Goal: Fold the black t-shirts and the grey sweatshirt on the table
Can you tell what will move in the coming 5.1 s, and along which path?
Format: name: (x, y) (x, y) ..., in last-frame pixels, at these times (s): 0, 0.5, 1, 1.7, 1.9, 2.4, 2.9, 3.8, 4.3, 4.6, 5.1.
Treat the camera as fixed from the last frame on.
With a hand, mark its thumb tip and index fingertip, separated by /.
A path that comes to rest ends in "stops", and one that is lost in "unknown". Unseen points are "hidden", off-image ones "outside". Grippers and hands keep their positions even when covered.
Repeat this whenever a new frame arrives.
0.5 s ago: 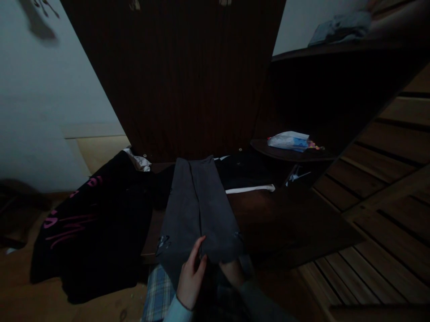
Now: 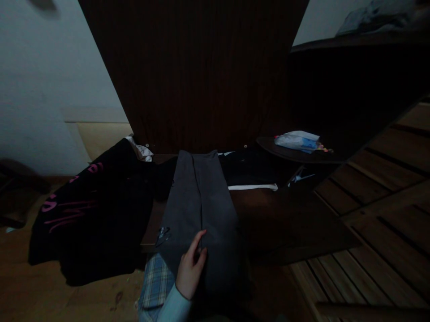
left hand: (205, 248)/(203, 231) (206, 249)/(204, 231) (195, 251)/(192, 251) (198, 257)/(199, 259) (200, 257)/(202, 259) (203, 248)/(206, 248) (207, 239)/(210, 226) (207, 243)/(210, 229) (202, 203)/(198, 203) (200, 200)/(200, 203) (209, 201)/(203, 190)

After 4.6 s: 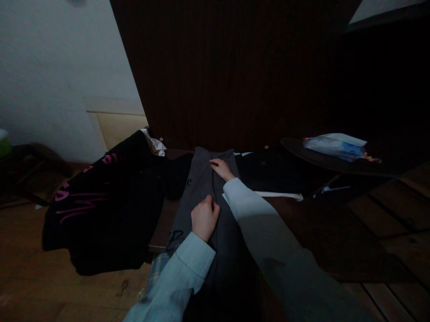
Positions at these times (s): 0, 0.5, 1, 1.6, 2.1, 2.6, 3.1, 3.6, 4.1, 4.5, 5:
left hand: (214, 204)/(214, 206) (224, 206)/(218, 193) (224, 210)/(221, 196) (211, 212)/(217, 195) (217, 206)/(219, 200) (220, 206)/(219, 209) (218, 204)/(218, 210) (214, 208)/(217, 196) (225, 210)/(223, 195) stops

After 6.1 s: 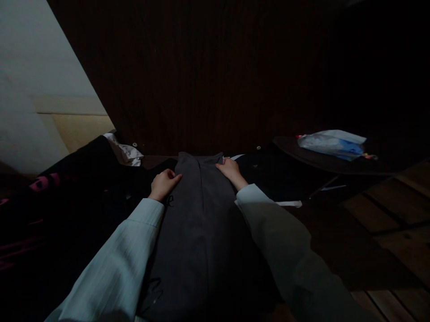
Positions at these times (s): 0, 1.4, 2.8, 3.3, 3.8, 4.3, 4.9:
grey sweatshirt: (205, 246) (202, 210) (198, 232) stops
left hand: (180, 175)/(174, 178) (183, 170)/(177, 157) (185, 309)/(190, 302) (182, 314)/(190, 296) (184, 317)/(200, 298) (193, 280)/(196, 272) (194, 264)/(198, 268)
right hand: (218, 165)/(220, 167) (212, 158)/(217, 138) (205, 303)/(201, 292) (201, 307)/(202, 310) (213, 311)/outside outside outside

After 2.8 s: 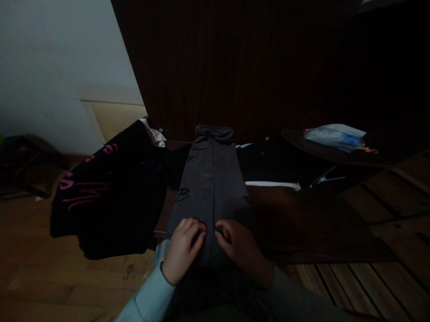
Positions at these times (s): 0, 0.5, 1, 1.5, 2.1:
left hand: (205, 233)/(208, 232) (202, 237)/(208, 229) (203, 239)/(214, 230) (209, 220)/(211, 217) (210, 212)/(213, 215)
right hand: (217, 234)/(214, 229) (214, 238)/(215, 238) (222, 239)/(220, 244) (223, 250)/(215, 249) (223, 250)/(216, 250)

